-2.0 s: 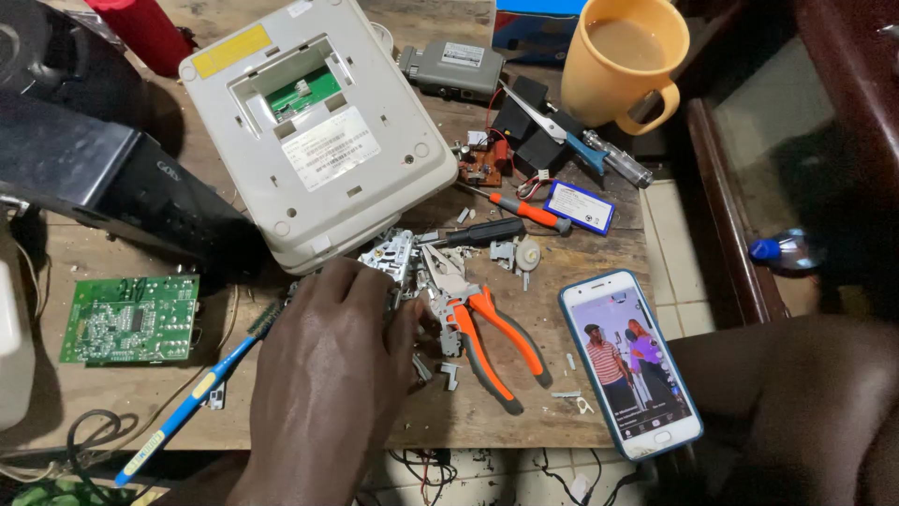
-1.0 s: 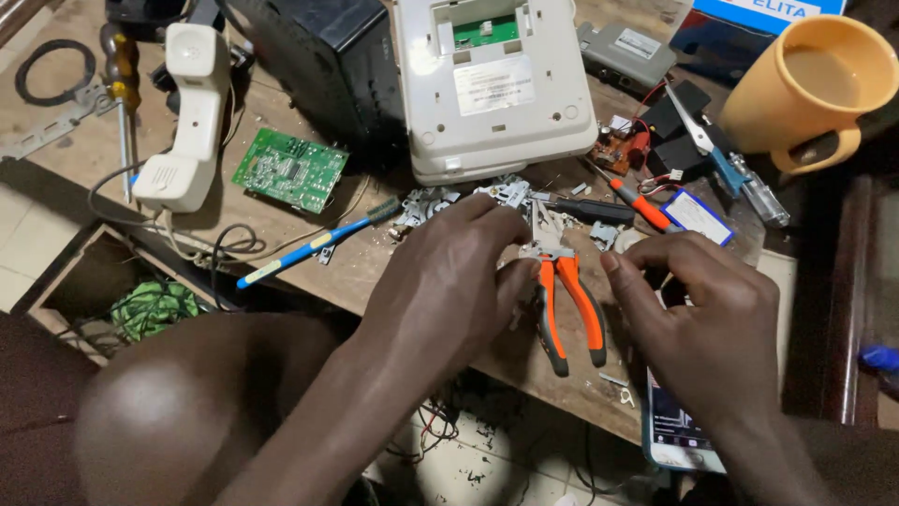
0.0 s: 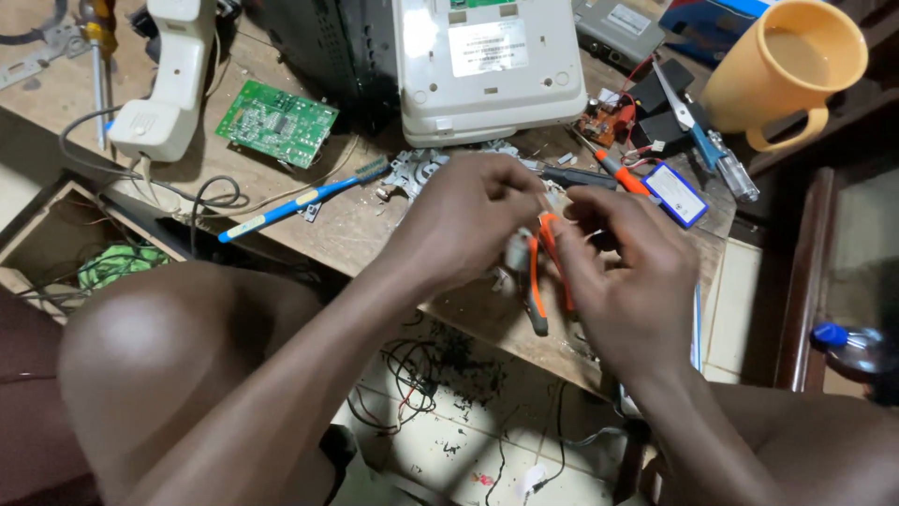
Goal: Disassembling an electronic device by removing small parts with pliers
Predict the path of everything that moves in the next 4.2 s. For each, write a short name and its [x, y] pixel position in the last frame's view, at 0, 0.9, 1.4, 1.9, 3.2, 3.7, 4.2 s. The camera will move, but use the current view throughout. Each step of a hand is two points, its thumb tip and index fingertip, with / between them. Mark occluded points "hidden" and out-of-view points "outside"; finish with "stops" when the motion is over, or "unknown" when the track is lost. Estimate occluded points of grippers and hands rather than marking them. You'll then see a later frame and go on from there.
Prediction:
orange-handled combination pliers: [544, 236] [560, 244] [542, 257] [578, 240] [682, 201] [679, 201] [674, 202]
small grey metal lever bracket: hidden hidden [453, 163] [484, 177] [594, 230] stops
left hand: [538, 200]/[547, 209] [418, 110]/[430, 118] [447, 129]/[476, 130] [491, 129]/[509, 125] [529, 172]/[514, 189] [505, 147]/[508, 172] [534, 145]/[507, 212]
right hand: [562, 223]/[569, 198] [571, 264]/[560, 289] [576, 286]/[582, 316] [572, 273]/[563, 312] [635, 234]/[631, 218] [634, 231]/[630, 221] [625, 236]/[623, 221]

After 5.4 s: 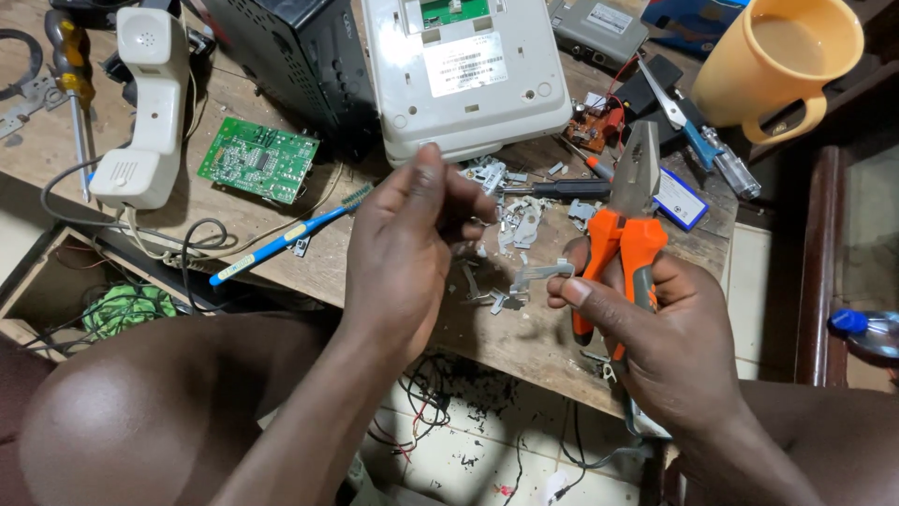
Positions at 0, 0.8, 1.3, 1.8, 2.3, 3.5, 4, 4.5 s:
orange-handled combination pliers: [627, 236] [653, 220] [592, 252] [612, 241] [621, 236] [628, 245] [614, 251] [580, 267]
small grey metal lever bracket: [541, 273] [568, 247] [491, 193] [529, 187] [544, 202] [551, 190] [537, 195] [489, 172]
left hand: [431, 156]/[470, 193] [574, 263]/[564, 244] [490, 185]/[469, 199] [543, 210]/[496, 222] [554, 226]/[514, 222] [563, 216]/[548, 250] [543, 212]/[559, 222] [492, 186]/[507, 171]
right hand: [570, 287]/[578, 266] [601, 264]/[598, 242] [575, 281]/[547, 247] [597, 269]/[604, 233] [615, 266]/[642, 267] [612, 268]/[630, 274] [590, 273]/[621, 271] [560, 292]/[570, 283]

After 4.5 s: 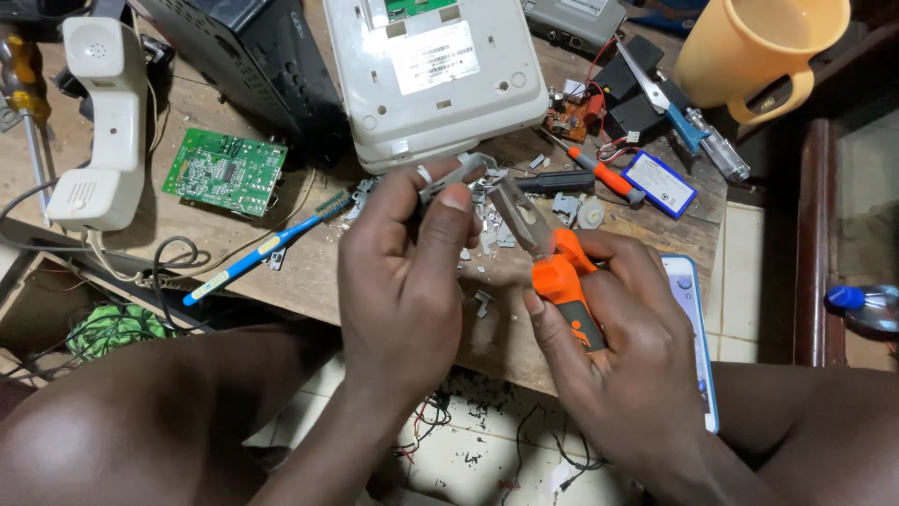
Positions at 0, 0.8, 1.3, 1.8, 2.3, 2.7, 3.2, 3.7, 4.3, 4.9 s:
orange-handled combination pliers: [559, 267] [598, 246] [588, 249] [612, 243] [567, 274] [559, 275] [563, 279] [561, 273] [539, 285] [543, 294]
small grey metal lever bracket: [452, 174] [507, 191] [505, 185] [477, 173] [476, 166] [503, 207] [512, 217] [510, 213] [496, 222] [501, 225]
left hand: [454, 190]/[474, 171] [507, 214]/[522, 180] [511, 208]/[530, 242] [468, 188]/[494, 205] [464, 192]/[448, 173] [495, 218]/[495, 210] [483, 212]/[492, 235] [481, 209]/[472, 234] [473, 209]/[460, 242] [477, 220]/[469, 242]
right hand: [539, 296]/[550, 284] [586, 271]/[597, 262] [574, 274]/[587, 275] [592, 272]/[578, 252] [586, 312]/[525, 290] [584, 319]/[542, 319] [574, 324]/[519, 297] [572, 308]/[553, 329] [529, 314]/[517, 342] [522, 318]/[534, 364]

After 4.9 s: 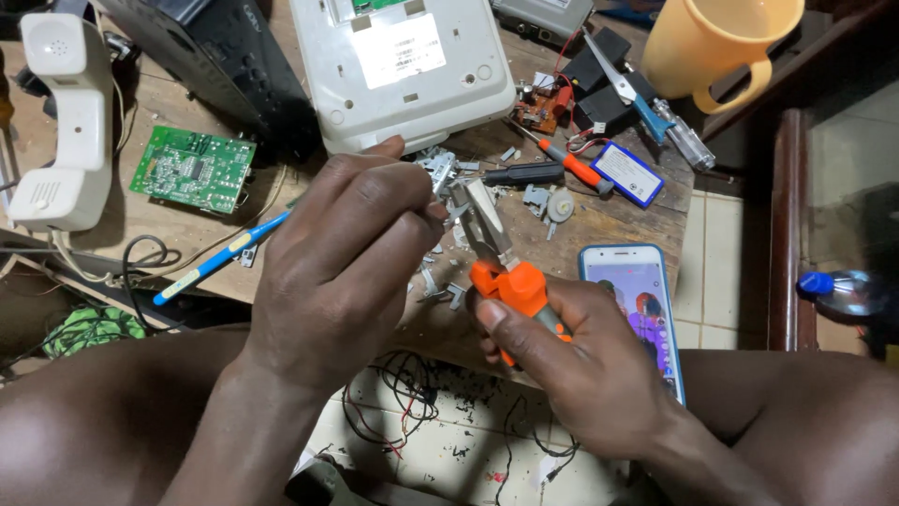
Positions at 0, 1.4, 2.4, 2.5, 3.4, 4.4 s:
orange-handled combination pliers: [508, 282] [507, 277] [507, 278] [514, 276] [531, 261] [534, 264]
small grey metal lever bracket: [454, 212] [454, 210] [447, 210] [442, 205] [465, 183] [464, 183]
left hand: [429, 208]/[424, 231] [434, 207]/[416, 230] [419, 201]/[415, 221] [435, 198]/[413, 207] [465, 204]/[435, 202] [442, 190]/[446, 208]
right hand: [488, 307]/[502, 352] [498, 309]/[512, 336] [493, 314]/[516, 336] [501, 316]/[478, 318] [507, 293]/[492, 274] [508, 281]/[507, 262]

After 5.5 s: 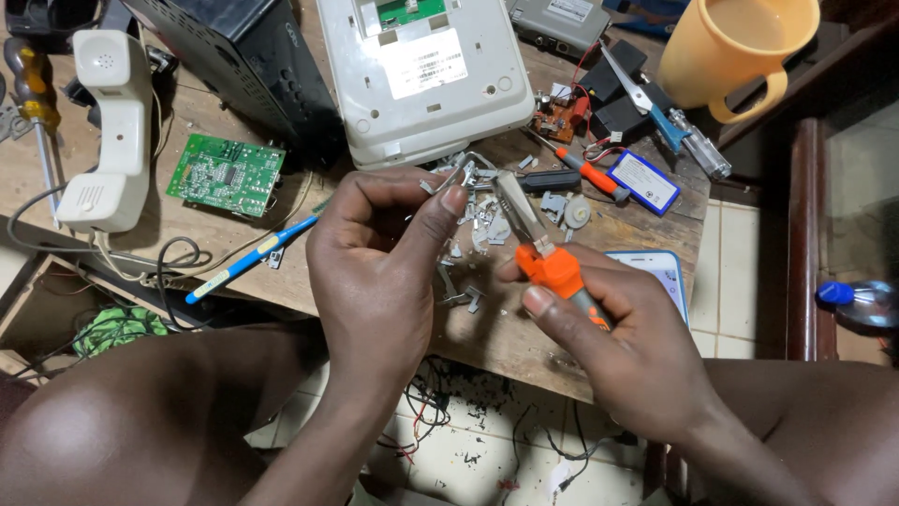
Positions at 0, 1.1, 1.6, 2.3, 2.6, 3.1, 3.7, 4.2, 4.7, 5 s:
orange-handled combination pliers: [551, 267] [536, 287] [542, 284] [531, 291] [525, 296] [527, 309] [516, 331] [527, 308] [546, 287] [535, 266]
small grey metal lever bracket: [458, 171] [441, 192] [454, 201] [466, 197] [459, 201] [463, 205] [435, 224] [444, 198] [458, 178] [460, 168]
left hand: [453, 191]/[429, 195] [437, 193]/[415, 196] [447, 214]/[435, 209] [451, 210]/[462, 193] [456, 211]/[468, 190] [452, 213]/[468, 193] [425, 219]/[439, 219] [438, 196]/[452, 199] [447, 187]/[474, 163] [459, 203]/[464, 152]
right hand: [531, 296]/[500, 276] [553, 323]/[486, 331] [555, 313]/[497, 343] [538, 316]/[494, 350] [537, 318]/[482, 348] [544, 322]/[516, 394] [532, 338]/[532, 410] [548, 315]/[593, 385] [572, 283]/[539, 359] [558, 264]/[591, 348]

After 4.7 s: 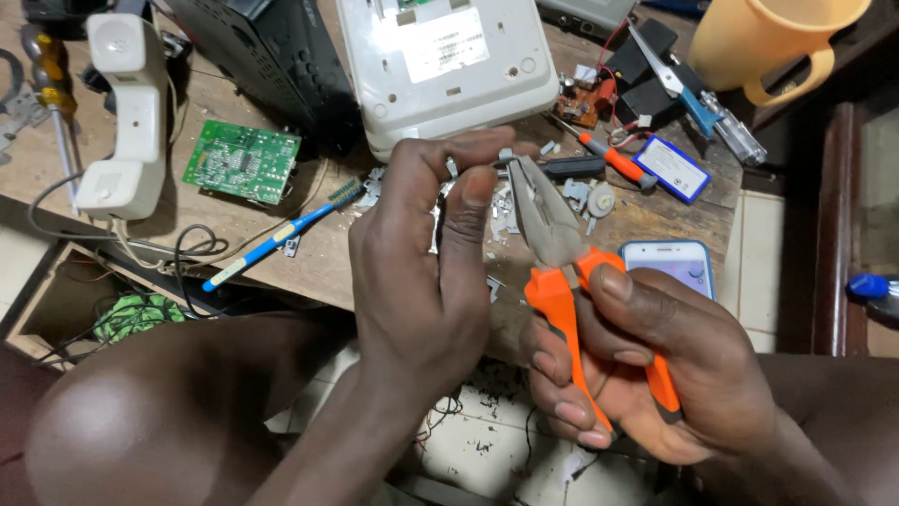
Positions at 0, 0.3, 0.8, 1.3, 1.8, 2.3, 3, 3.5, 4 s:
orange-handled combination pliers: [573, 278] [561, 256] [563, 257] [550, 270] [581, 274] [562, 265] [591, 255] [591, 242] [594, 244]
small grey metal lever bracket: [485, 162] [485, 151] [493, 149] [498, 159] [497, 168] [486, 161] [449, 146] [480, 163] [505, 179]
left hand: [474, 170]/[500, 145] [484, 189]/[488, 135] [485, 177]/[502, 140] [494, 175]/[491, 160] [489, 183]/[494, 175] [488, 175]/[489, 153] [444, 158]/[413, 173] [484, 174]/[448, 218] [510, 191]/[482, 231]
right hand: [602, 275]/[564, 354] [587, 255]/[619, 343] [586, 249]/[622, 343] [577, 266]/[600, 358] [611, 260]/[650, 354] [594, 266]/[520, 287] [562, 291]/[567, 267] [560, 271]/[594, 275] [570, 270]/[607, 270]

